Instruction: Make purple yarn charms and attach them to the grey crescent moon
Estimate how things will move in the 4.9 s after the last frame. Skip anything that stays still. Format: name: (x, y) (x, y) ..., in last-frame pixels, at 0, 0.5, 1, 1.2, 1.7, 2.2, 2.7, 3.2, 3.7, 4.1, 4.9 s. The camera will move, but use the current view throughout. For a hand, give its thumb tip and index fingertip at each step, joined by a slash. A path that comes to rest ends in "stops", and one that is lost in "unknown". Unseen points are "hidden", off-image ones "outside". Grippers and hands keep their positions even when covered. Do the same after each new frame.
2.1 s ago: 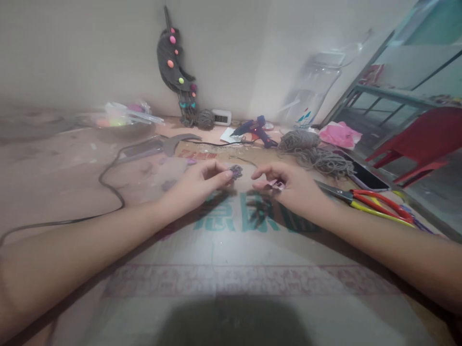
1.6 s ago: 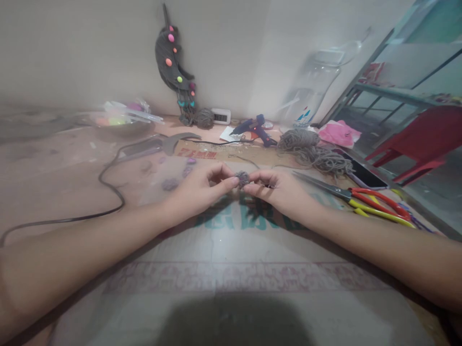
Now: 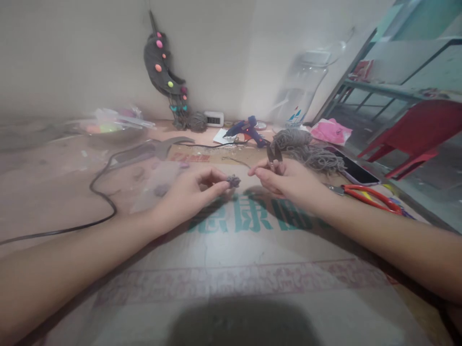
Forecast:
small thread snips: (276, 164) (262, 173) (260, 193) (258, 196) (262, 189) (257, 199) (251, 210) (251, 212) (258, 184) (244, 182) (242, 181)
grey yarn charm with purple flowers: (233, 181) (239, 189) (235, 191) (236, 193) (238, 195) (238, 191) (237, 196) (236, 195) (232, 184) (230, 182) (239, 191)
left hand: (231, 183)/(227, 187) (233, 193)/(231, 194) (230, 193)/(225, 195) (230, 195)/(227, 197) (230, 195)/(227, 198) (234, 195)/(236, 192) (233, 198)/(232, 201) (234, 197)/(234, 200) (231, 185)/(228, 191) (230, 183)/(228, 186) (232, 191)/(232, 192)
right hand: (252, 171)/(248, 176) (244, 178)/(233, 182) (251, 191)/(239, 187) (251, 192)/(236, 189) (246, 193)/(244, 186) (249, 195)/(245, 194) (245, 199)/(243, 200) (246, 199)/(243, 201) (244, 191)/(246, 179) (249, 179)/(240, 167) (237, 201)/(235, 199)

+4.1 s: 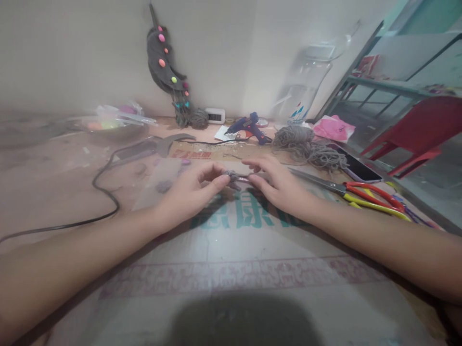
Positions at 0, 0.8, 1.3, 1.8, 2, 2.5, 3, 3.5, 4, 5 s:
grey yarn charm with purple flowers: (232, 178) (240, 187) (227, 170) (227, 171) (228, 172) (229, 173) (230, 173) (230, 174) (236, 180) (243, 181)
left hand: (232, 179)/(230, 182) (234, 187)/(234, 189) (227, 170)/(224, 177) (227, 171)/(224, 176) (228, 172)/(224, 177) (229, 173)/(226, 178) (229, 174)/(226, 179) (230, 174)/(227, 179) (234, 183)/(234, 186) (237, 187)/(237, 180)
right hand: (251, 176)/(242, 164) (239, 198)/(236, 195) (246, 187)/(234, 175) (250, 182)/(247, 191) (249, 184)/(245, 190) (250, 187)/(250, 191) (255, 186)/(255, 189) (255, 181)/(251, 187) (246, 185)/(231, 174) (245, 178)/(247, 180)

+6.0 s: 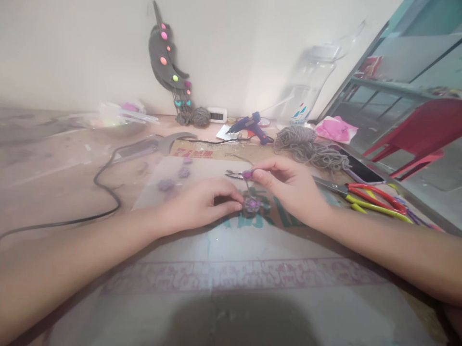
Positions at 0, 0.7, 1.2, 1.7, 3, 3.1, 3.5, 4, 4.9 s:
grey yarn charm with purple flowers: (250, 191) (245, 182) (239, 178) (247, 171) (264, 171) (259, 173) (256, 177) (258, 175) (259, 179)
left hand: (243, 207)/(245, 210) (244, 208)/(249, 180) (226, 162)/(225, 180) (220, 158)/(223, 173) (230, 173)/(219, 175) (228, 169)/(217, 177) (219, 160)/(217, 181) (231, 174)/(221, 178) (228, 175)/(221, 178)
right hand: (251, 173)/(250, 176) (249, 182)/(246, 185) (254, 175)/(254, 178) (267, 166)/(266, 170) (274, 151)/(273, 161) (271, 154)/(269, 164) (267, 159)/(267, 168) stops

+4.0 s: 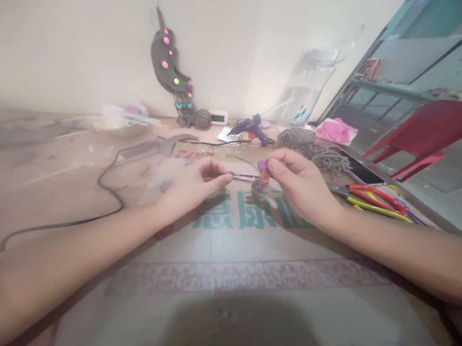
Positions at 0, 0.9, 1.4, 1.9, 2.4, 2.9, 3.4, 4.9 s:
grey yarn charm with purple flowers: (259, 177) (261, 180) (258, 182) (254, 183) (254, 183) (254, 184) (256, 184) (248, 180)
left hand: (233, 176)/(223, 179) (229, 177)/(222, 180) (217, 176)/(218, 181) (219, 179)/(214, 185) (216, 183)/(215, 182) (227, 172)/(221, 190) (229, 175)/(229, 199) (242, 197)/(240, 203)
right hand: (268, 161)/(266, 170) (266, 163)/(266, 171) (264, 165)/(264, 173) (263, 166)/(262, 174) (262, 167)/(263, 175) (260, 169)/(261, 177) (260, 170)/(260, 177) (259, 161)/(258, 169)

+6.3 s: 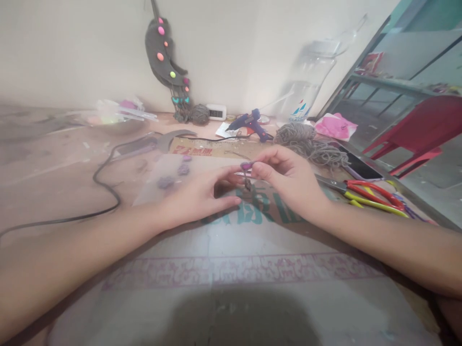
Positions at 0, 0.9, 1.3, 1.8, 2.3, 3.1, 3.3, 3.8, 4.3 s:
grey yarn charm with purple flowers: (247, 177) (244, 185) (247, 200) (243, 197) (242, 194) (243, 188) (241, 187) (236, 176) (233, 176)
left hand: (241, 201)/(247, 174) (239, 194)/(241, 197) (237, 192)/(240, 190) (236, 194)/(236, 198) (236, 197)/(235, 197) (242, 201)/(244, 177) (241, 195)/(240, 186) (233, 181)/(232, 189) (237, 182)/(233, 189)
right hand: (251, 166)/(256, 167) (249, 164)/(254, 166) (249, 174)/(255, 173) (244, 210)/(244, 185) (240, 206)/(242, 184) (246, 187)/(243, 182) (244, 190)/(238, 179) (239, 184)/(236, 171) (239, 179)/(237, 174)

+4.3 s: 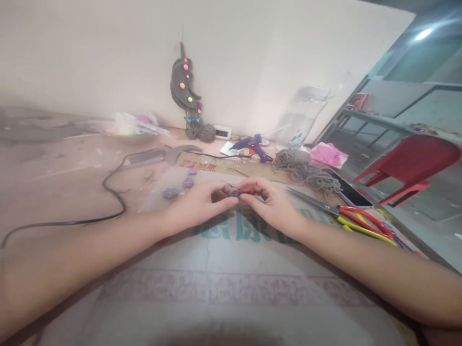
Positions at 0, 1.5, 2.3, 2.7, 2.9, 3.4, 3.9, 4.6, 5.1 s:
right hand: (241, 196)/(239, 192) (244, 195)/(240, 193) (241, 199)/(238, 197) (240, 199)/(242, 197) (240, 198)/(242, 192) (241, 199)/(240, 202) stops

